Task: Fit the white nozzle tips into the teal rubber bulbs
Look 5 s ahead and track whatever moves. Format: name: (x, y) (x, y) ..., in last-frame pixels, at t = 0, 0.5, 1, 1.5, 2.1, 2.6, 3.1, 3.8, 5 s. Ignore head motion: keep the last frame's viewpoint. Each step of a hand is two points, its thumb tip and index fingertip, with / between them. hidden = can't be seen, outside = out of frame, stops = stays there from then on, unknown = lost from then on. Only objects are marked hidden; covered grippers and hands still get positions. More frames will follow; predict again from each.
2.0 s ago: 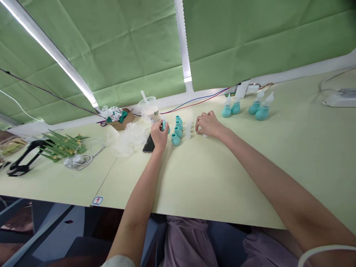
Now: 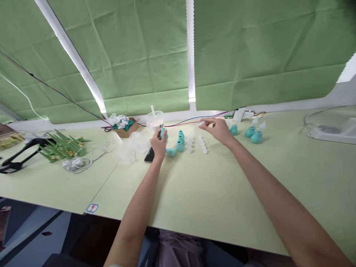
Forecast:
teal rubber bulb: (164, 134) (159, 137) (163, 140) (163, 138) (172, 135) (175, 135) stops
teal rubber bulb: (171, 152) (171, 152) (171, 152) (165, 148) (177, 154) (179, 151) (179, 155) stops
teal rubber bulb: (226, 132) (226, 132) (226, 132) (226, 132) (226, 132) (226, 132) (224, 131) (202, 138) (172, 141)
white nozzle tip: (227, 122) (227, 122) (227, 122) (227, 122) (227, 122) (227, 122) (221, 128) (211, 135) (224, 135)
translucent white nozzle base: (200, 125) (189, 150) (189, 154) stops
left hand: (166, 131)/(165, 132) (159, 133)/(158, 133) (163, 136)/(162, 134) (164, 136)/(162, 134) (173, 133)/(171, 131) (175, 133)/(174, 131) (173, 130)/(171, 125) (207, 141)/(208, 134) (171, 135)/(169, 134)
right hand: (199, 125)/(198, 123) (192, 153)/(188, 151) (187, 155)/(184, 149) (169, 153)/(168, 152) (178, 157)/(176, 150) (176, 152)/(177, 142) (224, 124)/(223, 117) (211, 137)/(208, 133) (225, 137)/(222, 135)

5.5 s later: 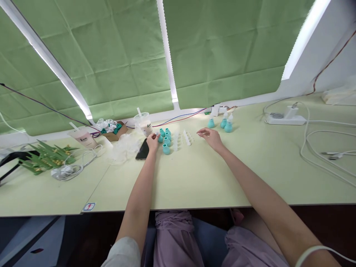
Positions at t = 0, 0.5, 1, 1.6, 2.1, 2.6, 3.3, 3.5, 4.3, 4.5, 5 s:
white nozzle tip: (199, 133) (196, 134) (190, 136) (188, 139) (189, 139) (193, 138) (193, 143) (193, 143) (192, 143) (192, 143) (190, 148)
left hand: (160, 134)/(158, 134) (158, 131)/(154, 128) (192, 139)/(190, 132) (187, 139)/(188, 138) (189, 141)/(189, 140) (189, 141)/(190, 138) (191, 148)/(191, 147) (191, 147)/(191, 147) (190, 147)/(191, 146) (190, 147)/(191, 146) (186, 139)/(185, 136)
right hand: (198, 133)/(198, 134) (195, 135)/(196, 135) (191, 134)/(191, 134) (188, 137)/(189, 136) (190, 138)/(191, 137) (194, 135)/(195, 132) (194, 143)/(193, 141) stops

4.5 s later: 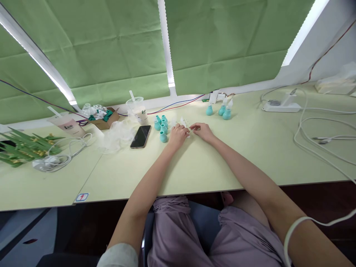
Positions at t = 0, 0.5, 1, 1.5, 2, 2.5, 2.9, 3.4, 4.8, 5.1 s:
teal rubber bulb: (157, 125) (157, 125) (157, 125) (156, 126) (156, 125) (155, 126) (155, 126) (150, 122) (184, 128) (184, 128)
translucent white nozzle base: hidden hidden hidden hidden hidden hidden hidden (152, 116) (190, 124) (190, 123)
left hand: (188, 134)/(188, 133) (184, 126)/(183, 122) (152, 124)/(148, 119) (157, 126)/(153, 123) (157, 126)/(155, 126) (157, 128)/(154, 124) (156, 128)/(153, 124) (154, 122)/(150, 118) (184, 129)/(185, 124) (185, 128)/(184, 123)
right hand: (195, 132)/(189, 129) (192, 132)/(189, 129) (193, 132)/(192, 131) (194, 131)/(193, 131) (195, 131)/(192, 130) (193, 130)/(192, 131) (193, 130)/(192, 130) (193, 127)/(191, 124) (193, 122)/(193, 124) (193, 120)/(193, 122)

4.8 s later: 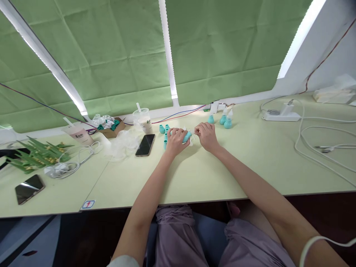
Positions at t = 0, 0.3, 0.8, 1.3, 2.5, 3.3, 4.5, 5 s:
teal rubber bulb: (187, 137) (187, 136) (176, 128) (155, 136) (158, 133) (173, 132) (147, 131) (158, 133)
translucent white nozzle base: (193, 133) (193, 132) hidden hidden (162, 129) (178, 129) (175, 149) (176, 149)
left hand: (188, 137)/(188, 133) (188, 137)/(187, 132) (178, 128)/(176, 124) (157, 133)/(155, 132) (161, 132)/(159, 130) (175, 134)/(174, 129) (147, 129)/(145, 129) (156, 131)/(155, 130)
right hand: (195, 131)/(196, 133) (195, 129)/(195, 131) (216, 117)/(215, 119) (200, 127)/(201, 129) (179, 132)/(179, 131) (177, 130)/(175, 128) (176, 150)/(174, 148) (177, 149)/(174, 142)

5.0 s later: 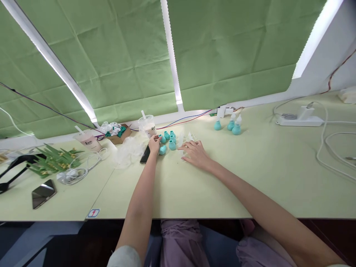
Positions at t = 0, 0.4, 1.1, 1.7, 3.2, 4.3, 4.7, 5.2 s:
teal rubber bulb: (162, 150) (162, 150) (164, 150) (165, 150) (170, 151) stops
teal rubber bulb: (217, 126) (217, 126) (217, 126) (217, 126) (206, 121) (159, 144) (164, 146) (164, 146)
white nozzle tip: (219, 117) (219, 117) (219, 117) (219, 117) (214, 116) (210, 132) (204, 135) (200, 140)
right hand: (182, 157)/(178, 150) (183, 155)/(180, 148) (190, 146)/(188, 143) (200, 140)/(197, 140) (209, 119)/(209, 115) (208, 133)/(206, 132) (203, 137)/(202, 136) (198, 142)/(199, 141)

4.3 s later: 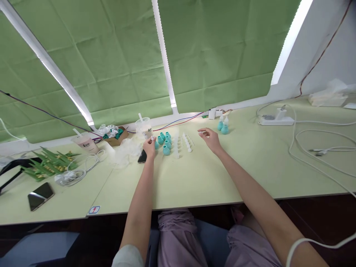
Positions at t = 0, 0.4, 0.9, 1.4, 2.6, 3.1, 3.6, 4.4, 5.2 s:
white nozzle tip: (201, 132) (196, 135) (192, 139) (186, 143) (185, 142) (186, 142) (187, 143) (196, 145) (196, 146)
left hand: (155, 136)/(154, 137) (161, 140)/(158, 140) (161, 141)/(158, 139) (183, 143)/(183, 140) (183, 145)/(184, 141) (185, 144)/(185, 140) (183, 144)/(187, 140) (182, 146)/(182, 146) (183, 148)/(184, 149)
right hand: (199, 133)/(198, 132) (195, 136)/(194, 136) (191, 141)/(191, 140) (186, 144)/(188, 142) (186, 143)/(187, 142) (187, 143)/(187, 142) (188, 143)/(188, 142) (198, 147)/(197, 145) (197, 147)/(196, 147)

